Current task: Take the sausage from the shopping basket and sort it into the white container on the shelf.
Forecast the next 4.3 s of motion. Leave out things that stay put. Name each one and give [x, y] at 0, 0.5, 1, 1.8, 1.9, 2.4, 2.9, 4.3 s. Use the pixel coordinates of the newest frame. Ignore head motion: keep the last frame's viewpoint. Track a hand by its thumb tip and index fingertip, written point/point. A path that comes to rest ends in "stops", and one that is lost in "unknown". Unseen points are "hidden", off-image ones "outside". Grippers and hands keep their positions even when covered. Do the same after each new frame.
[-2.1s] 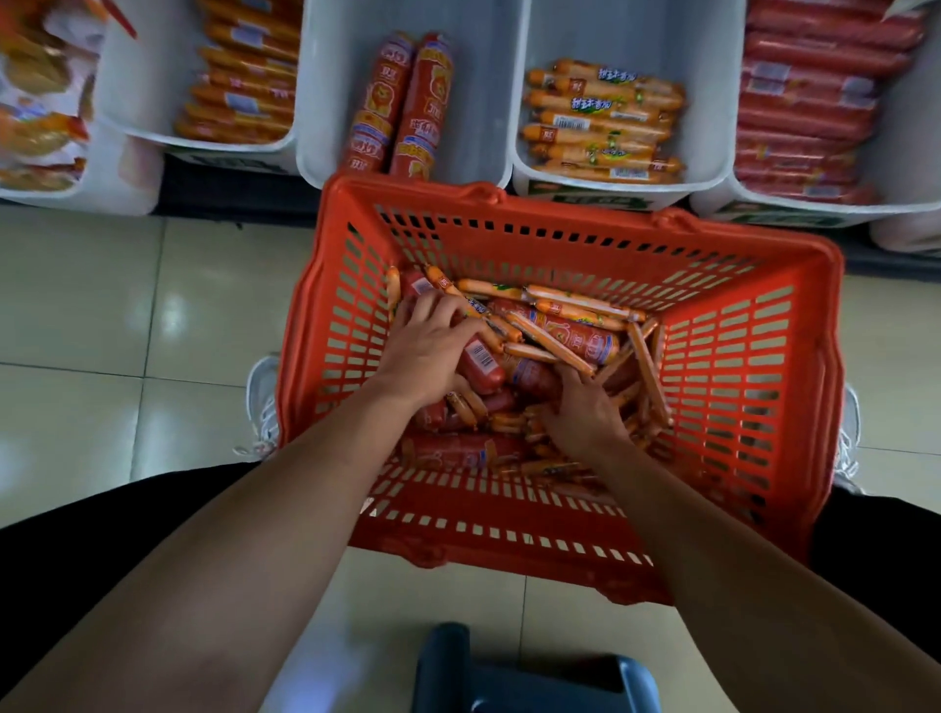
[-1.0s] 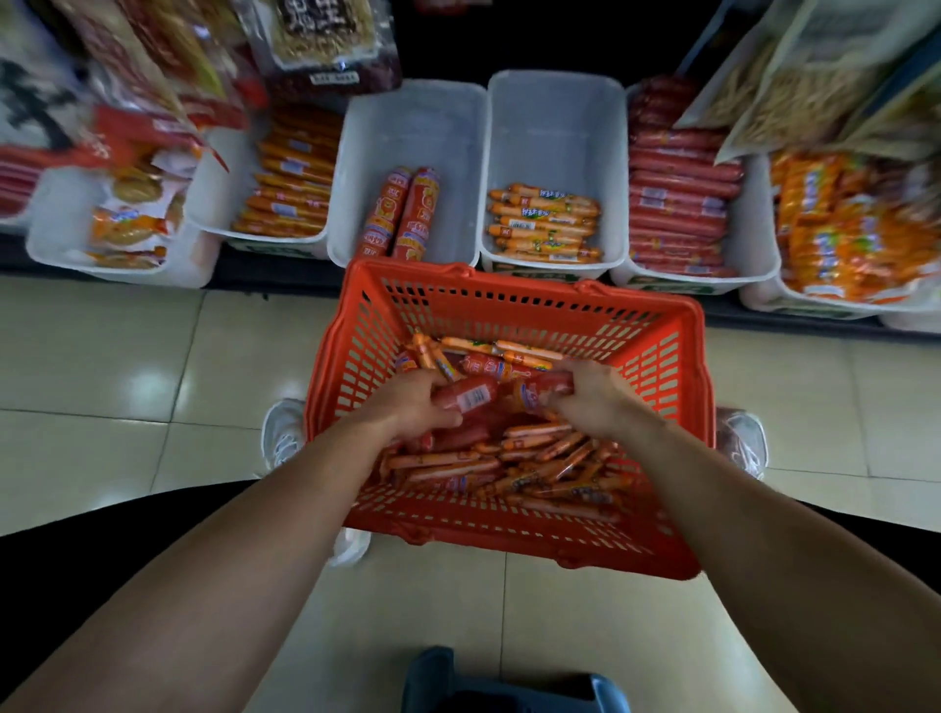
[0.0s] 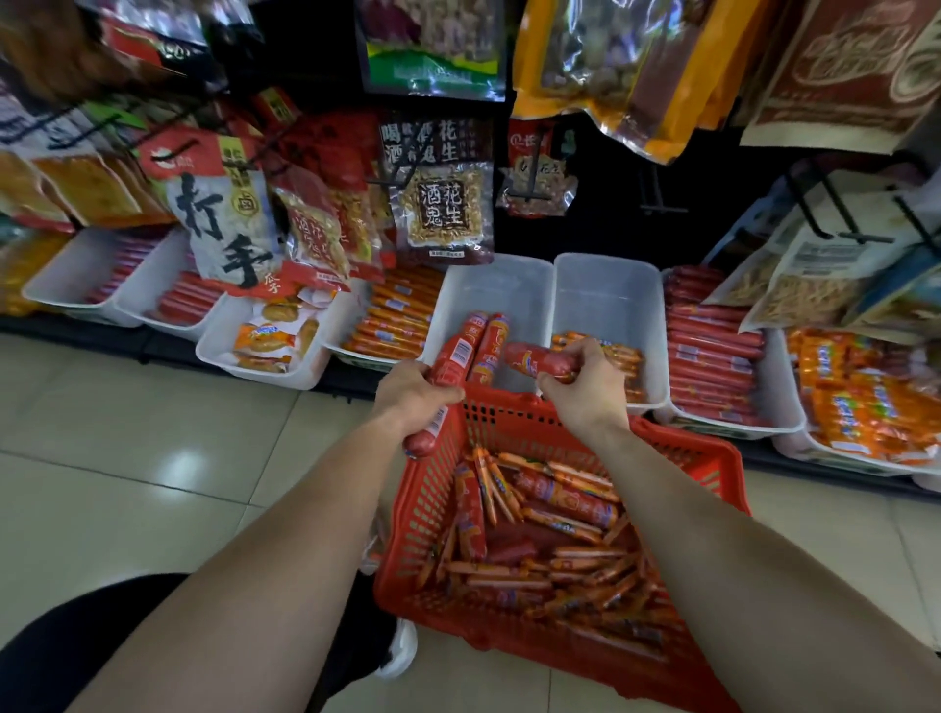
thick red sausage: [443, 388] [451, 357] [469, 344] [474, 337] stops
thick red sausage: [547, 363] [521, 349] stops
bunch of thin orange sausages: hidden hidden hidden [551, 560] [551, 560] [541, 574] [536, 574] [549, 560]
left hand: [466, 391]/[449, 384] [470, 347]/[457, 349] [476, 337]/[466, 333] [556, 581]/[539, 541] [561, 596]/[542, 552] [529, 608]/[526, 553] [528, 587]/[531, 553] [555, 584]/[542, 553]
right hand: [542, 374]/[561, 358] [528, 360]/[529, 364] [555, 387]/[552, 388] [599, 607]/[598, 538] [591, 618]/[590, 540] [595, 631]/[592, 553] [587, 614]/[592, 575] [585, 591]/[591, 561]

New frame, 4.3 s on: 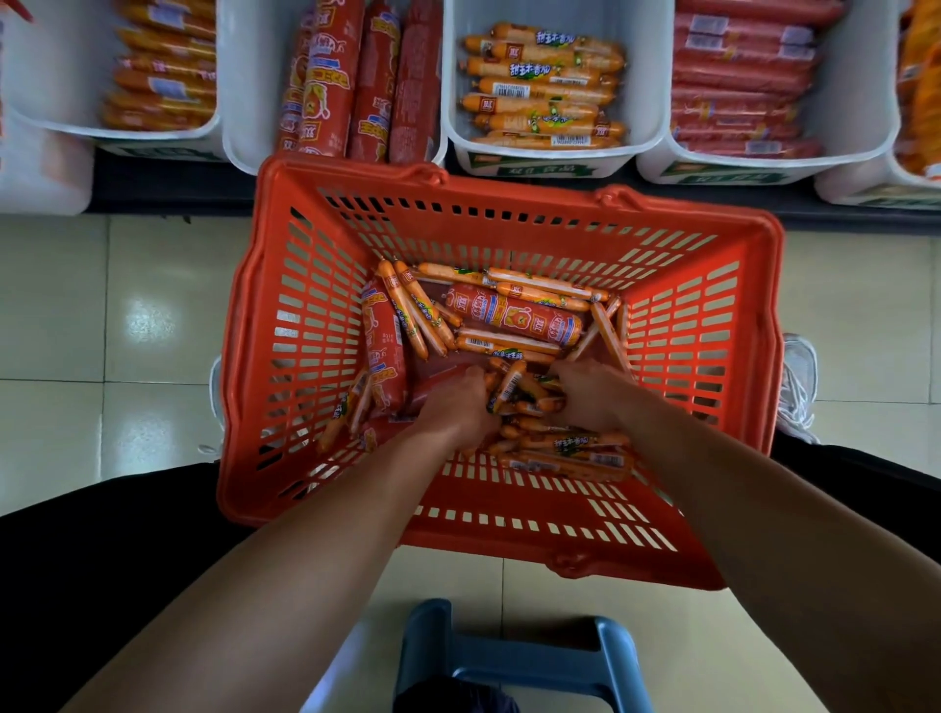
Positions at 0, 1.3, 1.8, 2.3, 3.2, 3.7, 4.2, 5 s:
bunch of thin orange sausages: [493, 394] [416, 293] [377, 182] [351, 122] [355, 119] [397, 67] [568, 105] [574, 108]
bunch of thin orange sausages: [550, 394] [612, 271] [623, 60] [540, 90] [517, 121] [552, 134] stops
left hand: [502, 419]/[486, 383] [457, 285]/[434, 238] [408, 178]/[378, 123] [373, 120]/[349, 70] [379, 115]/[351, 66] [418, 74]/[392, 3] [582, 108]/[609, 74] [556, 114]/[552, 81]
right hand: [539, 420]/[548, 381] [560, 299]/[587, 286] [583, 95]/[589, 35] [551, 119]/[527, 44] [512, 121]/[501, 101] [571, 64]/[566, 48] [695, 133]/[681, 128] [672, 140]/[664, 130]

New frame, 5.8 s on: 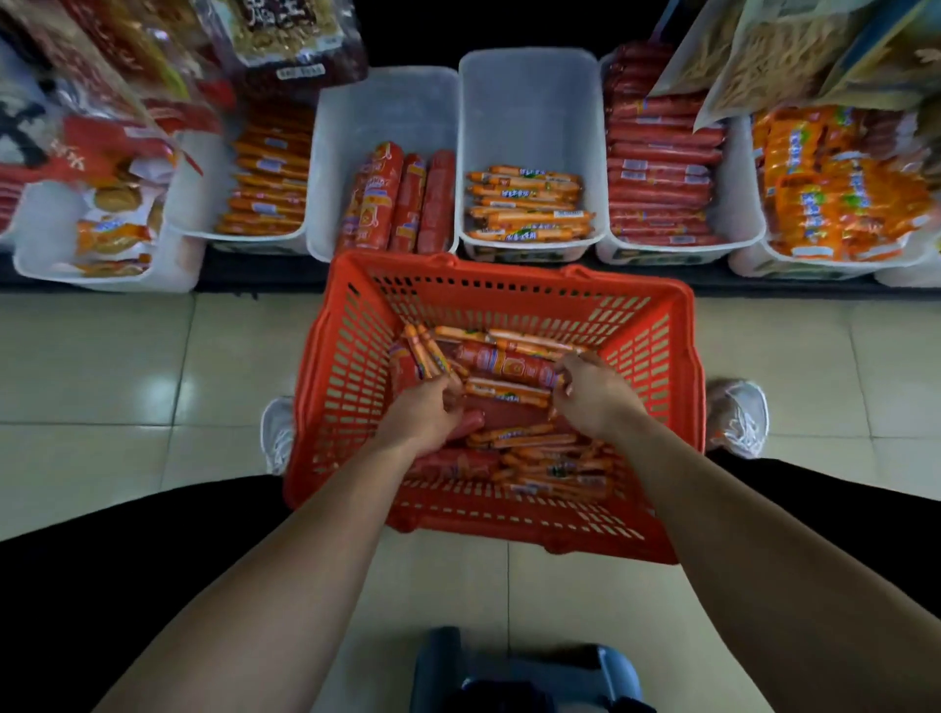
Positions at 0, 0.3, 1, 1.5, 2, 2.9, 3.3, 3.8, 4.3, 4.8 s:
thick red sausage: [462, 425] [462, 423] [464, 431] [427, 391] [430, 436] [374, 304] [335, 277] [307, 218] [353, 189] [388, 205]
thick red sausage: [509, 365] [506, 367] [506, 386] [525, 387] [511, 403] [475, 290] [436, 206] [410, 188] [424, 200] [424, 200]
left hand: [471, 409]/[461, 398] [481, 415]/[465, 397] [465, 443]/[464, 402] [449, 405]/[434, 380] [439, 448]/[424, 425] [397, 310]/[376, 300] [345, 286]/[337, 287] [314, 225]/[297, 219] [348, 197]/[332, 179] [386, 299]/[383, 280]
right hand: [556, 392]/[555, 370] [542, 401]/[549, 361] [522, 418]/[536, 389] [530, 416]/[543, 392] [500, 426]/[525, 404] [453, 315]/[475, 324] [405, 202]/[427, 230] [409, 231]/[419, 251] [422, 247]/[421, 250] [470, 284]/[468, 287]

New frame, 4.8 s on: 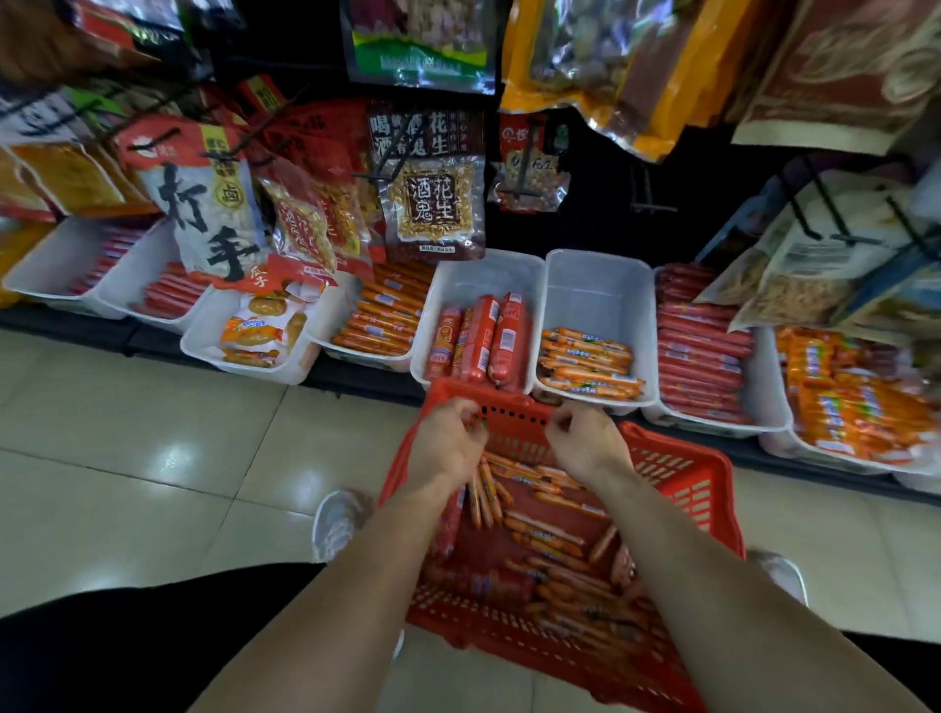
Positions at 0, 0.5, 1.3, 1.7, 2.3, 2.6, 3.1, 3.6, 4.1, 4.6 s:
bunch of thin orange sausages: hidden [546, 530] [546, 530] [546, 530] [564, 543] [567, 552] [558, 556] [540, 515] [515, 424] [496, 347]
bunch of thin orange sausages: hidden [575, 571] [569, 579] [575, 566] [618, 529] [610, 542] [611, 541] [612, 515] [641, 437] [589, 356]
left hand: [482, 426]/[479, 409] [523, 549]/[509, 523] [537, 578]/[528, 534] [532, 556]/[525, 527] [569, 590]/[556, 528] [559, 594]/[552, 542] [552, 581]/[550, 546] [547, 537]/[524, 502] [517, 450]/[505, 432] [502, 366]/[492, 354]
right hand: [551, 426]/[547, 427] [584, 554]/[591, 540] [580, 633]/[585, 565] [576, 596]/[585, 570] [598, 543]/[627, 528] [591, 556]/[619, 538] [592, 555]/[616, 536] [596, 536]/[620, 517] [619, 460]/[639, 431] [605, 379]/[602, 340]

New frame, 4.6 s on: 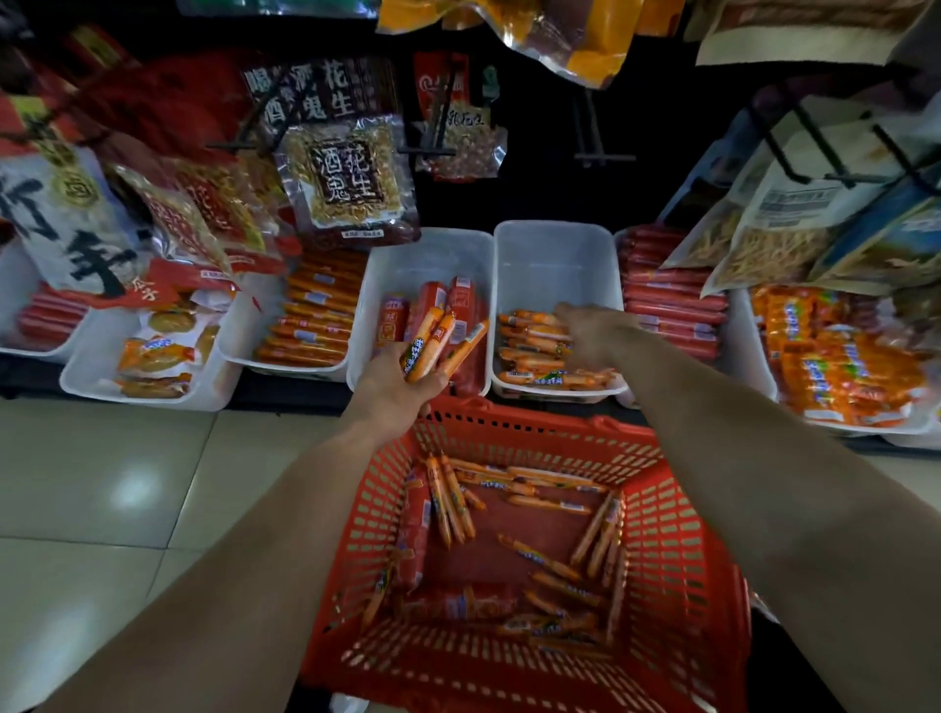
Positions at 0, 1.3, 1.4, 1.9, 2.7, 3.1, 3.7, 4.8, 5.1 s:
bunch of thin orange sausages: [435, 348] [512, 346] [488, 338] [564, 344] [571, 348] [556, 351] stops
bunch of thin orange sausages: [548, 341] [558, 360] [551, 358] [561, 369] stops
bunch of thin orange sausages: [448, 498] [448, 498] [448, 498] [448, 498] [448, 498] [448, 498] [448, 498] [489, 509] [493, 528]
bunch of thin orange sausages: hidden hidden hidden hidden hidden hidden [553, 503] [534, 533] [542, 535]
left hand: [445, 370]/[432, 355] [523, 370]/[509, 352] [503, 363]/[487, 343] [560, 364]/[564, 325] [566, 352]/[561, 317] [530, 415]/[515, 386] [473, 577]/[457, 546] [492, 542]/[484, 495] [460, 531]/[512, 499]
right hand: [569, 367]/[561, 321] [570, 373]/[566, 365] [582, 355]/[580, 347] [643, 375]/[644, 355] [633, 391]/[630, 370] [640, 423]/[636, 398] [566, 564]/[569, 532] [544, 552]/[543, 516] [562, 537]/[554, 517]

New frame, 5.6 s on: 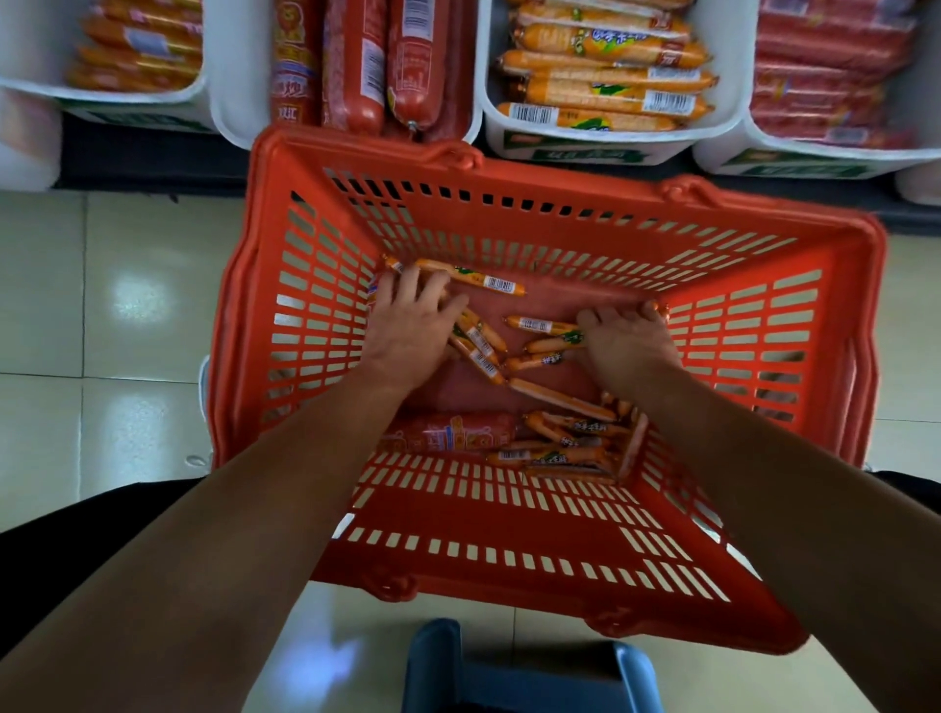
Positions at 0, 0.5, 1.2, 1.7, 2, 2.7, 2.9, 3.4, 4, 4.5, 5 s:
bunch of thin orange sausages: [473, 341] [469, 360] [489, 345] [505, 340] [497, 338] [442, 316] [401, 264] [350, 172] [404, 111] [671, 17] [620, 46]
bunch of thin orange sausages: [551, 343] [527, 358] [555, 348] [575, 338] [561, 338] [577, 330] [632, 223] [573, 50] [595, 76] [662, 97] [647, 110]
left hand: [457, 347]/[457, 294] [453, 345]/[464, 315] [480, 361]/[473, 308] [489, 362]/[486, 326] [498, 367]/[487, 341] [466, 365]/[454, 338] [430, 321]/[416, 294] [389, 226]/[376, 196] [431, 174]/[416, 133] [645, 60]/outside [535, 73]/[540, 13]
right hand: [565, 351]/[584, 319] [547, 381]/[542, 333] [553, 377]/[562, 335] [561, 374]/[567, 343] [542, 373]/[554, 343] [556, 395]/[579, 363] [621, 302]/[645, 262] [602, 79]/outside [704, 52]/[680, 31] [815, 158]/[793, 119] [739, 105]/[732, 67]

